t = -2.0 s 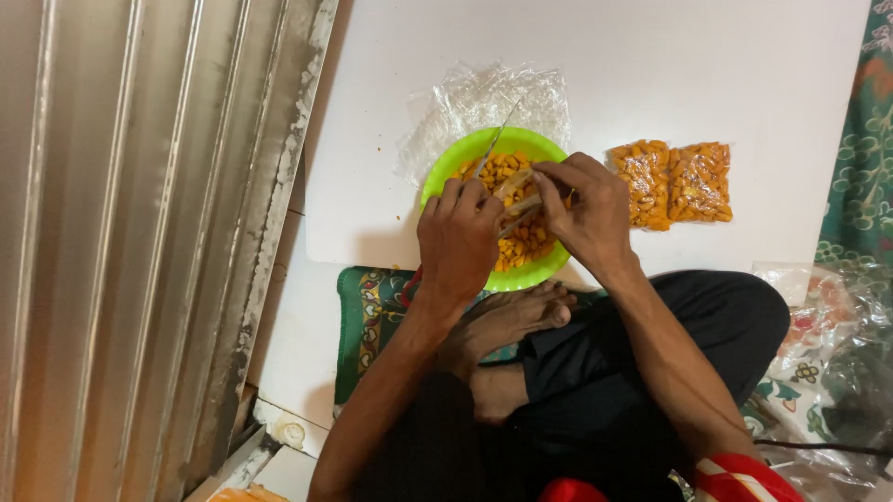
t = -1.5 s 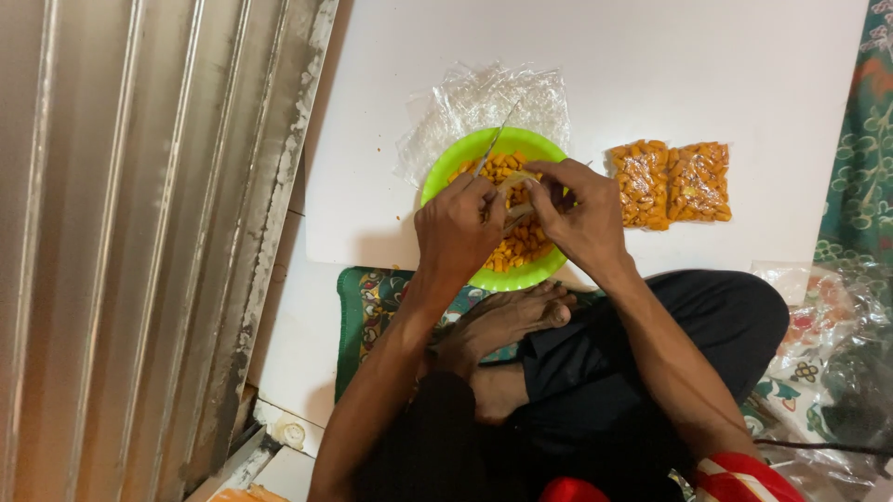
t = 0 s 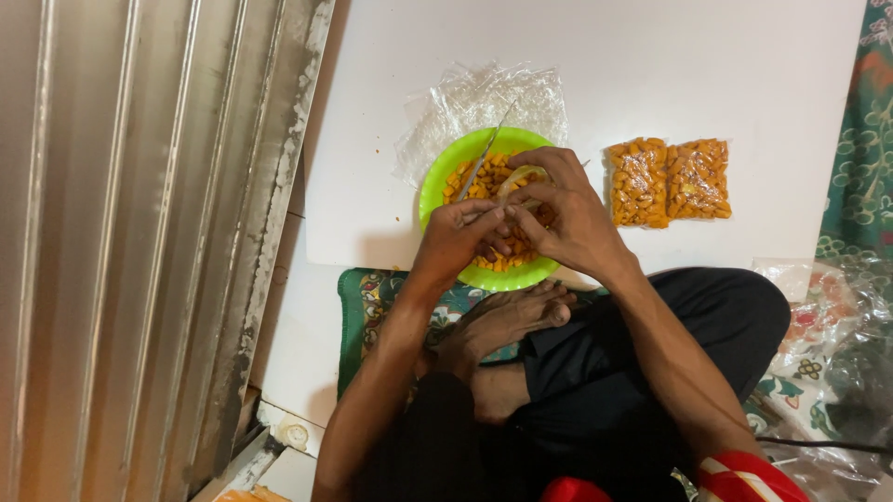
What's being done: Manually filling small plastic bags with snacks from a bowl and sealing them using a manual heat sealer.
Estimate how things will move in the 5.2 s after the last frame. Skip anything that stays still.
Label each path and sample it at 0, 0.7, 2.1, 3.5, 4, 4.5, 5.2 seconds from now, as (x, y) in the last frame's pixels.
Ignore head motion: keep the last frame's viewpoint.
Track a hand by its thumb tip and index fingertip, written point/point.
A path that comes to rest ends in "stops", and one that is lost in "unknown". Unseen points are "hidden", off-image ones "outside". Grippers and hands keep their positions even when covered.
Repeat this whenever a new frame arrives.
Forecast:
small clear plastic bag of orange snacks: (520, 192) (516, 192) (515, 199) (510, 200) (507, 199) (503, 203) (509, 198)
left hand: (499, 213)/(502, 212) (493, 218)/(499, 215) (496, 223)/(497, 216) (499, 224)/(490, 219) (492, 224)/(490, 216) (510, 227)/(495, 208) (495, 182)/(491, 181)
right hand: (511, 210)/(512, 207) (511, 204)/(509, 204) (519, 203)/(521, 189) (533, 195)/(520, 175) (528, 197)/(513, 180) (526, 197)/(513, 179) (568, 148)/(551, 126)

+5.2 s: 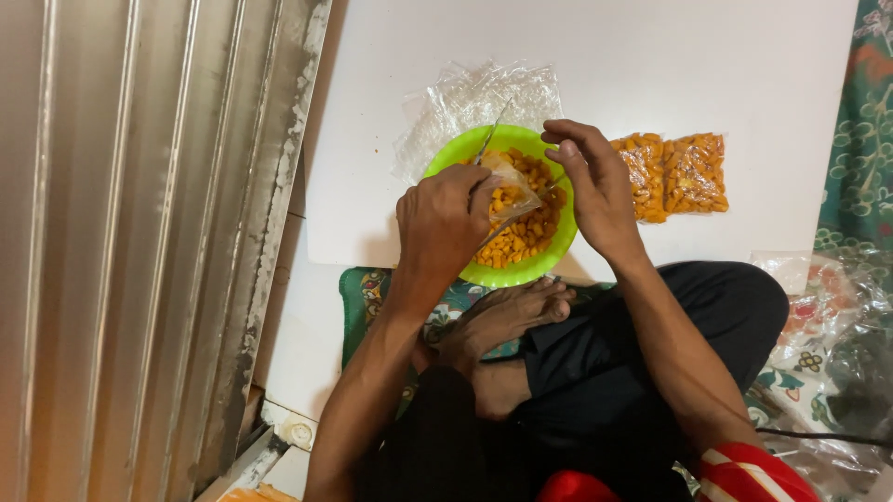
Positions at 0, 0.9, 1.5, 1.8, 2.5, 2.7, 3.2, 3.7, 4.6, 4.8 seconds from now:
small clear plastic bag of orange snacks: (505, 195) (589, 211) (612, 198) (615, 199) (613, 200) (612, 199) (550, 218) (536, 227) (565, 209) (564, 210)
metal tongs with red handle: (479, 159) (471, 213) (451, 211) (454, 231) (442, 241) (437, 243) (377, 279) (401, 292) (411, 255) (409, 251)
left hand: (491, 179)/(487, 178) (531, 177)/(509, 136) (475, 191)/(460, 166) (501, 223)/(482, 196) (490, 237)/(484, 207) (482, 240)/(482, 216) (453, 254)/(450, 230) (488, 290)/(479, 239) (456, 239)/(449, 207) (456, 241)/(446, 213)
right hand: (563, 143)/(546, 122) (614, 163)/(570, 174) (618, 164)/(584, 163) (616, 167)/(586, 162) (620, 167)/(587, 162) (621, 171)/(584, 161) (576, 178)/(551, 183) (555, 190)/(535, 194) (590, 174)/(558, 174) (587, 176)/(555, 173)

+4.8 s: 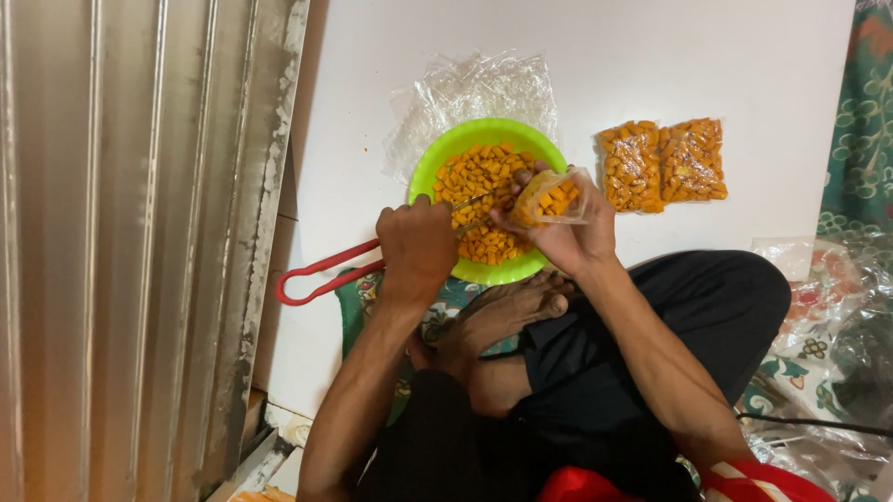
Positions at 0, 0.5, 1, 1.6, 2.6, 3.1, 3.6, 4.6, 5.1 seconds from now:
small clear plastic bag of orange snacks: (553, 199) (546, 197) (544, 186) (540, 193) (520, 209) (547, 191) (583, 177) (556, 189) (541, 213)
metal tongs with red handle: (402, 247) (408, 257) (388, 263) (349, 289) (388, 292) (410, 228) (480, 196) (430, 196) (430, 196)
left hand: (450, 235)/(438, 208) (449, 235)/(439, 217) (435, 230)/(432, 223) (416, 257)/(413, 230) (464, 265)/(455, 228) (468, 206)/(425, 153) (528, 198)/(471, 147) (571, 216)/(562, 165) (538, 200)/(547, 183)
right hand: (574, 164)/(542, 163) (569, 161)/(530, 155) (570, 164)/(530, 162) (565, 169)/(524, 166) (544, 183)/(512, 175) (574, 163)/(533, 165) (617, 157)/(565, 144) (606, 174)/(566, 172) (544, 204)/(548, 190)

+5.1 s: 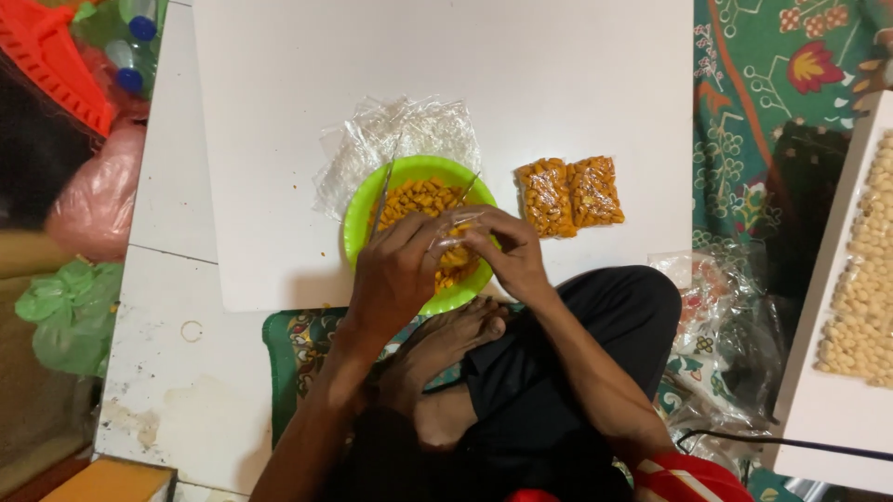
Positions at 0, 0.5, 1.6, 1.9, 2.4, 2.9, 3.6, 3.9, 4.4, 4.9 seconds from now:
small clear plastic bag of orange snacks: (452, 248) (444, 255) (442, 256) (453, 257) (452, 257) (445, 257) (434, 260) (439, 253) (434, 251) (432, 250)
left hand: (448, 237)/(454, 220) (438, 242)/(435, 240) (434, 233)/(438, 241) (445, 244)/(440, 249) (438, 244)/(432, 243) (431, 233)/(422, 244) (428, 237)/(418, 244) (431, 241)/(424, 246) (419, 236)/(412, 239) (418, 232)/(410, 234)

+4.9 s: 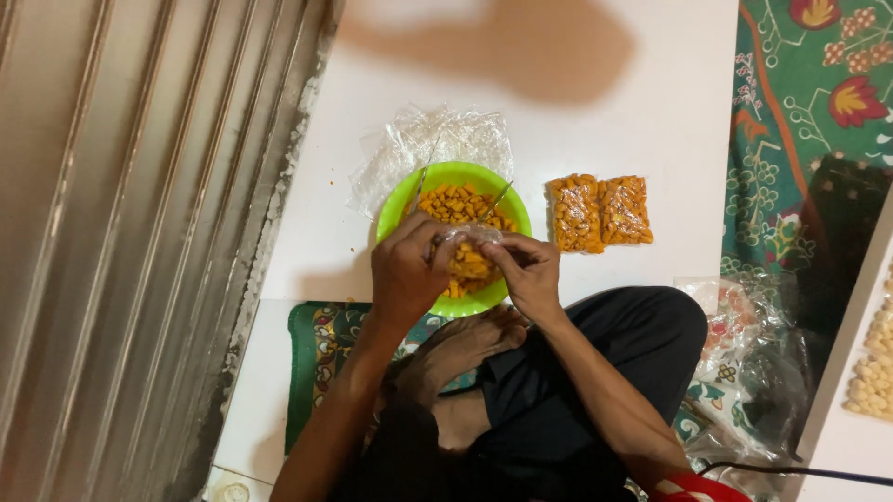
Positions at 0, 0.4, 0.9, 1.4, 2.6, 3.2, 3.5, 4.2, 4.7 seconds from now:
small clear plastic bag of orange snacks: (470, 255) (474, 262) (474, 262) (470, 259) (473, 258) (460, 243) (467, 233) (470, 236) (472, 252)
left hand: (459, 236)/(452, 238) (479, 252)/(476, 256) (470, 243)/(457, 252) (458, 240)/(449, 248) (476, 248)/(456, 258) (457, 233)/(444, 245) (470, 233)/(441, 251) (469, 236)/(461, 221) (473, 245)/(469, 246)
right hand: (483, 247)/(484, 244) (484, 240)/(480, 237) (485, 249)/(484, 245) (485, 246)/(478, 252) (485, 240)/(476, 242) (466, 275)/(464, 221) (471, 254)/(471, 232) (483, 243)/(476, 218) (476, 243)/(475, 247)

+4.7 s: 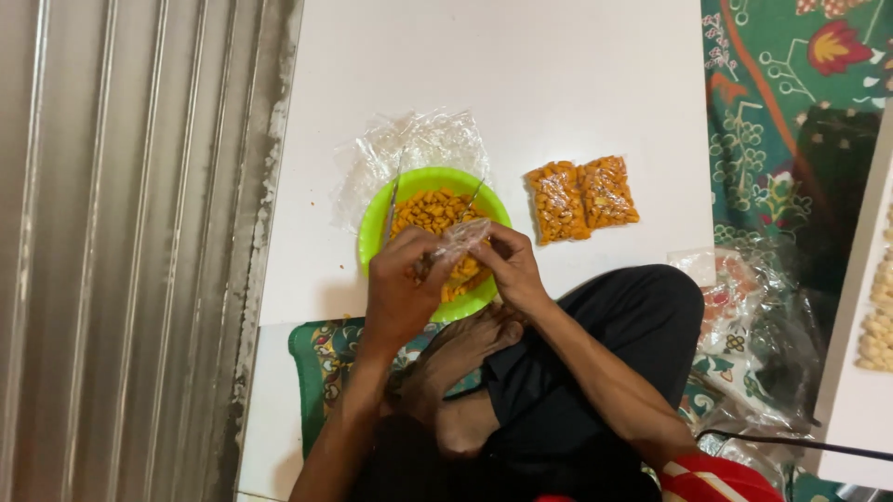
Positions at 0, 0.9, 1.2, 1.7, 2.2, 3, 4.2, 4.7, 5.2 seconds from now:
small clear plastic bag of orange snacks: (462, 255) (459, 258) (460, 259) (450, 249) (468, 244) (469, 257) (466, 255) (446, 227) (465, 240)
left hand: (458, 249)/(455, 250) (451, 248)/(441, 258) (453, 246)/(445, 251) (438, 241)/(426, 253) (479, 276)/(458, 236) (480, 277)/(464, 281) (476, 283)/(473, 265) (464, 256)/(448, 229) (459, 256)/(441, 252)
right hand: (468, 245)/(468, 249) (465, 245)/(462, 247) (465, 237)/(468, 249) (456, 264)/(453, 233) (473, 240)/(475, 231) (478, 234)/(478, 243) (479, 234)/(473, 243) (471, 242)/(454, 213) (497, 223)/(464, 205)

